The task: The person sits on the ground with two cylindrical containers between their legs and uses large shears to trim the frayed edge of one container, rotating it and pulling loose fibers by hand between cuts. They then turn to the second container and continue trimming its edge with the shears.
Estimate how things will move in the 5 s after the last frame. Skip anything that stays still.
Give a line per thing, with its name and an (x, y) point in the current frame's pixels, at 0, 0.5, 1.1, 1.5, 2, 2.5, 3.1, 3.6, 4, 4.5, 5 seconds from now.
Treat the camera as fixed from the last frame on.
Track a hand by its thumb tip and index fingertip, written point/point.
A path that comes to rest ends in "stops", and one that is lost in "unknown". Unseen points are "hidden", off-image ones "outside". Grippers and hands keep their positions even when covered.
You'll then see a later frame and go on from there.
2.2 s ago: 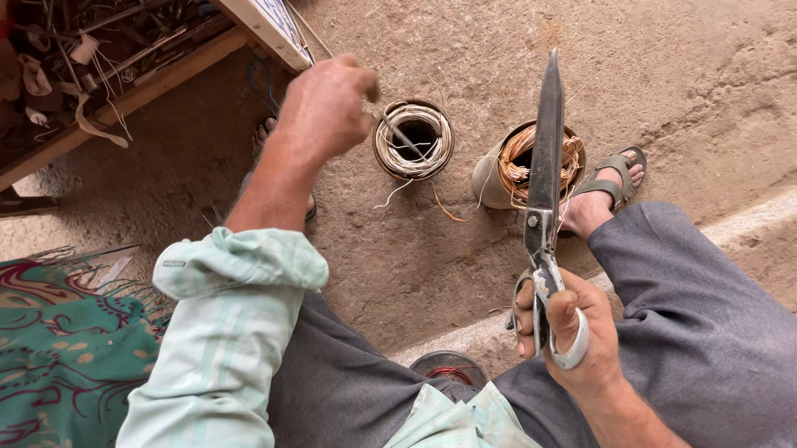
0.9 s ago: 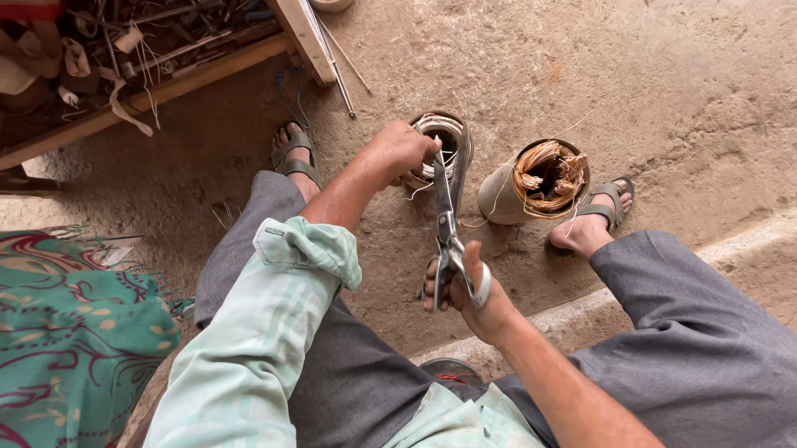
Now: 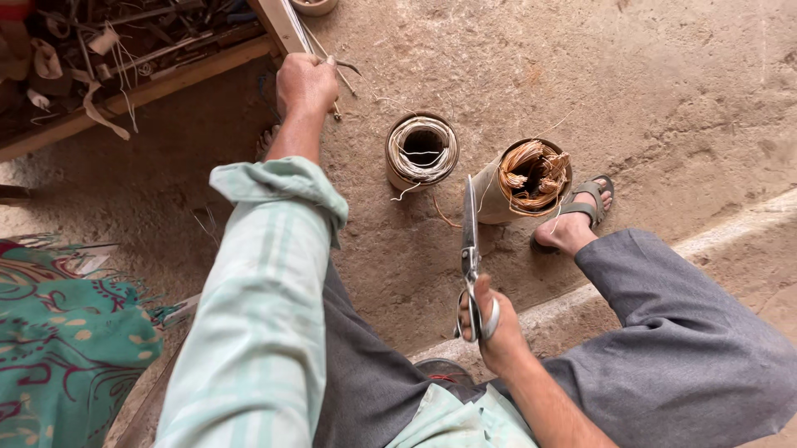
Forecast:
large metal shears: (471, 259) (494, 237) (499, 240) (473, 255) (469, 253) (461, 258) (477, 252) (451, 243) (451, 240) (456, 242) (457, 244)
left hand: (336, 54)/(331, 72) (387, 144)/(358, 147) (458, 220)/(455, 225) (428, 168)/(424, 118) (390, 149)/(393, 144) (441, 191)/(411, 207) (440, 191)/(443, 186) (366, 176)/(369, 195) (411, 171)/(403, 195) (438, 189)/(431, 199) (427, 192)/(423, 204)
right hand: (488, 278)/(467, 305) (509, 267)/(480, 283) (518, 284)/(472, 281) (493, 297)/(448, 298) (488, 283)/(451, 298) (482, 273)/(451, 303) (500, 287)/(462, 300) (473, 261)/(449, 292) (473, 245)/(451, 284) (482, 247)/(460, 287) (483, 253)/(463, 288)

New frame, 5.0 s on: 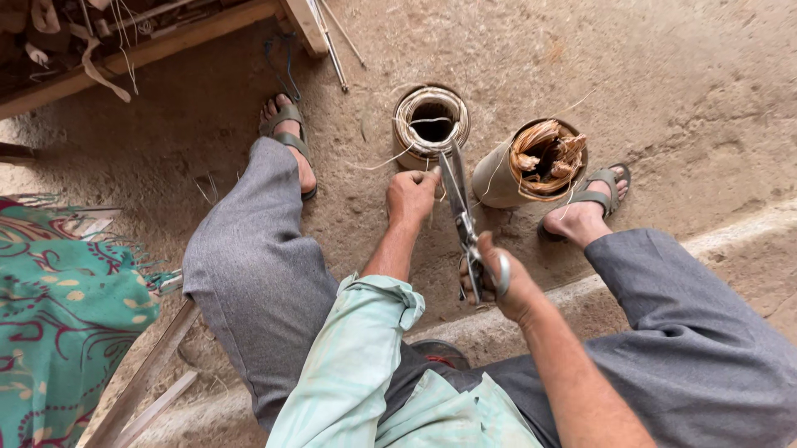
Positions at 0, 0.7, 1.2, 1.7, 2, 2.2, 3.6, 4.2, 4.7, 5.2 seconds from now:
large metal shears: (464, 225) (458, 218) (458, 228) (442, 226) (438, 229) (443, 220) (437, 182) (439, 173) stops
left hand: (437, 171)/(432, 183) (414, 155)/(381, 125) (415, 162)/(391, 134) (410, 159)/(388, 128) (413, 152)/(392, 137) (413, 163)/(409, 171) (453, 217)/(450, 225) (458, 192)/(448, 203) (456, 198)/(456, 211) (454, 196)/(454, 213)
right hand: (491, 236)/(468, 271) (457, 246)/(457, 270) (458, 251)/(461, 279) (420, 251)/(444, 255) (424, 261)/(435, 276) (433, 247)/(436, 270) (418, 209)/(434, 234) (429, 188)/(425, 215) (420, 188)/(425, 215) (417, 191)/(423, 218)

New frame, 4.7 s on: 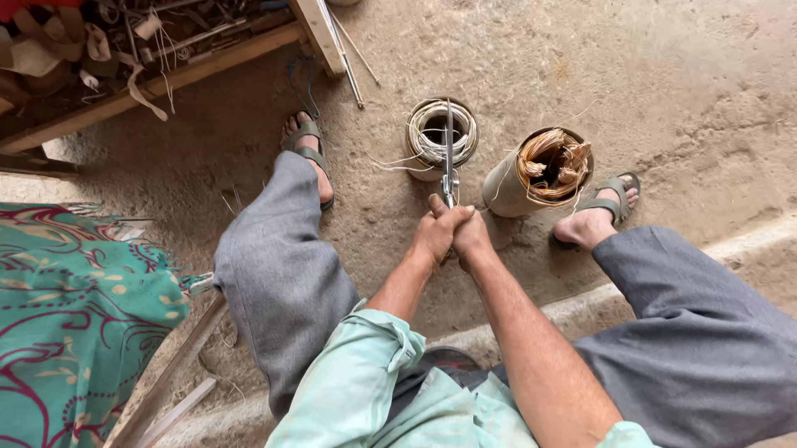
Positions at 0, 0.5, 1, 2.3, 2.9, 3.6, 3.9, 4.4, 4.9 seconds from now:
large metal shears: (448, 182) (447, 185) (449, 174) (444, 170) (445, 206) (477, 272) (476, 256) (458, 217) (501, 236)
left hand: (467, 207)/(468, 221) (466, 206)/(466, 223) (472, 192)/(462, 203) (463, 184)/(457, 210) (467, 233)/(451, 253) (452, 176)/(443, 151) (446, 167)/(439, 153) (418, 145)/(421, 146) (443, 167)/(438, 149)
right hand: (433, 199)/(437, 226) (430, 201)/(435, 228) (434, 183)/(433, 209) (431, 183)/(431, 210) (435, 228)/(442, 250) (462, 305)/(476, 325) (458, 291)/(468, 308) (443, 245)/(456, 271) (489, 274)/(504, 287)

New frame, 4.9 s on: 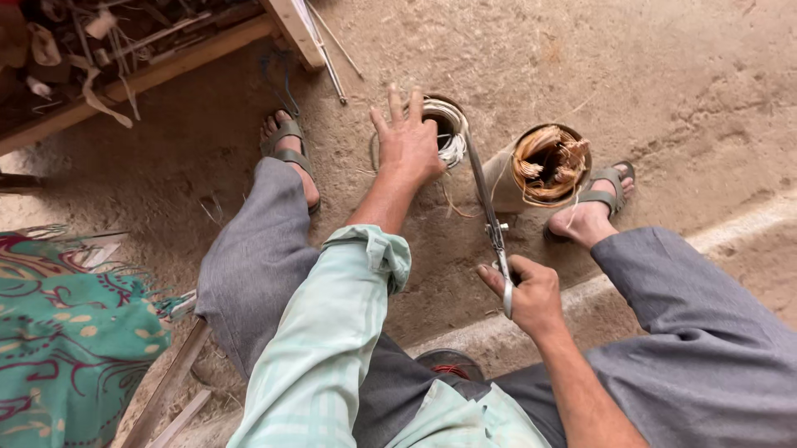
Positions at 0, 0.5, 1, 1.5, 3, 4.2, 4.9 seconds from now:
large metal shears: (494, 231) (493, 231) (495, 235) (485, 244) (478, 253) (507, 191) (462, 207)
left hand: (432, 161)/(426, 142) (464, 137)/(452, 135) (434, 167)/(441, 149) (472, 142)/(449, 140) (428, 164)/(430, 117) (423, 137)/(427, 145) (416, 132)/(420, 140)
right hand: (483, 272)/(499, 284) (477, 267)/(481, 284) (473, 281)/(479, 286) (468, 288)/(476, 297) (478, 289)/(472, 307) (508, 203)/(552, 239) (446, 237)/(464, 249)

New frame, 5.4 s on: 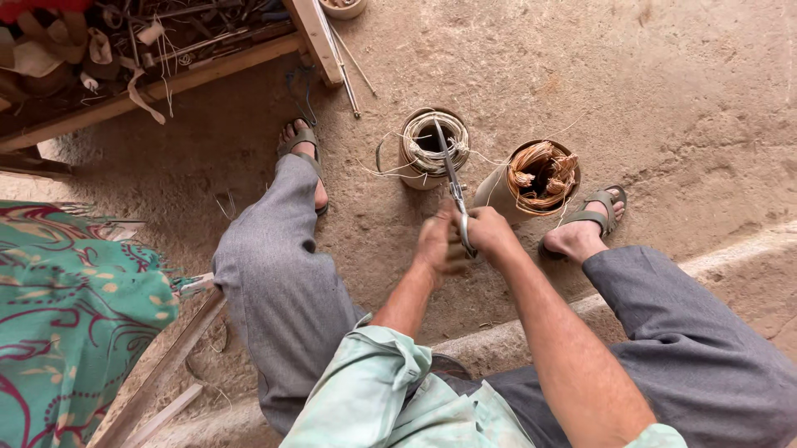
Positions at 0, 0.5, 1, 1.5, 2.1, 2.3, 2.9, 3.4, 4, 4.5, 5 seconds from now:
large metal shears: (457, 193) (455, 192) (455, 194) (454, 191) (454, 198) (454, 203) (458, 213) (458, 215) (462, 220) (454, 207) (453, 220)
left hand: (445, 197)/(455, 218) (476, 209)/(483, 227) (479, 212)/(482, 236) (474, 206)/(484, 222) (479, 212)/(477, 242) (482, 215)/(477, 236) (485, 229)/(462, 238) (440, 182)/(433, 151) (440, 180)/(434, 163) (437, 184)/(436, 167) (432, 173)/(430, 167)
right hand: (443, 208)/(458, 236) (441, 212)/(461, 240) (439, 213)/(449, 239) (448, 211)/(454, 233) (451, 216)/(452, 237) (453, 227)/(449, 237) (459, 245)/(456, 250) (482, 229)/(455, 254) (483, 238)/(460, 259) (462, 233)/(455, 255) (448, 244)/(449, 266)

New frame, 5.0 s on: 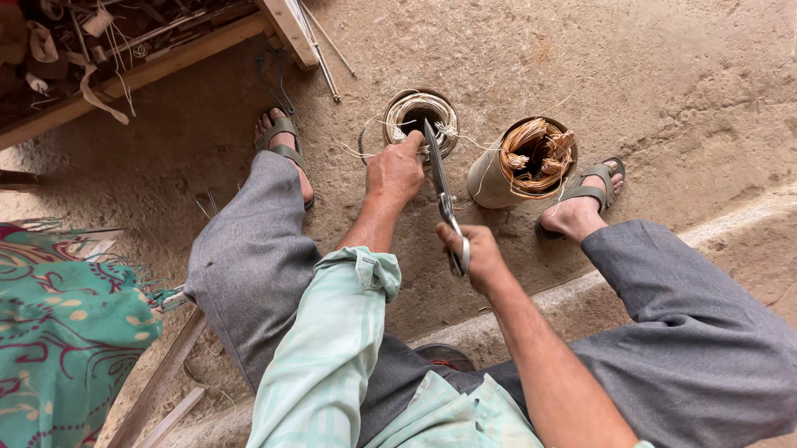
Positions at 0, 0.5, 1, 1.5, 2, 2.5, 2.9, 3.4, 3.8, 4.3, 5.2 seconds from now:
large metal shears: (445, 203) (455, 235) (460, 228) (455, 224) (459, 239) (457, 253) (456, 254) (451, 254) (468, 253) (450, 255) (449, 243)
metal cylinder with white wire windings: (420, 126) (418, 125) (415, 130) (416, 130) (416, 130) (421, 140) (422, 140) (422, 142) (420, 136) (413, 125) (410, 130)
left hand: (419, 154)/(417, 147) (425, 144)/(415, 149) (407, 143)/(365, 94) (393, 133)/(364, 97) (415, 72)/(438, 55) (406, 143)/(447, 104) (419, 164)/(445, 113) (436, 144)/(445, 112) (422, 129)/(439, 105) (420, 141)/(436, 90) (420, 147)/(437, 97)
right hand: (440, 229)/(443, 251) (446, 268)/(459, 289) (451, 256)/(462, 280) (446, 254)/(462, 278) (447, 274)/(468, 289) (442, 293)/(465, 301) (439, 296)/(462, 303) (436, 295)/(454, 301) (458, 295)/(466, 309) (444, 296)/(451, 302) (438, 269)/(448, 273)

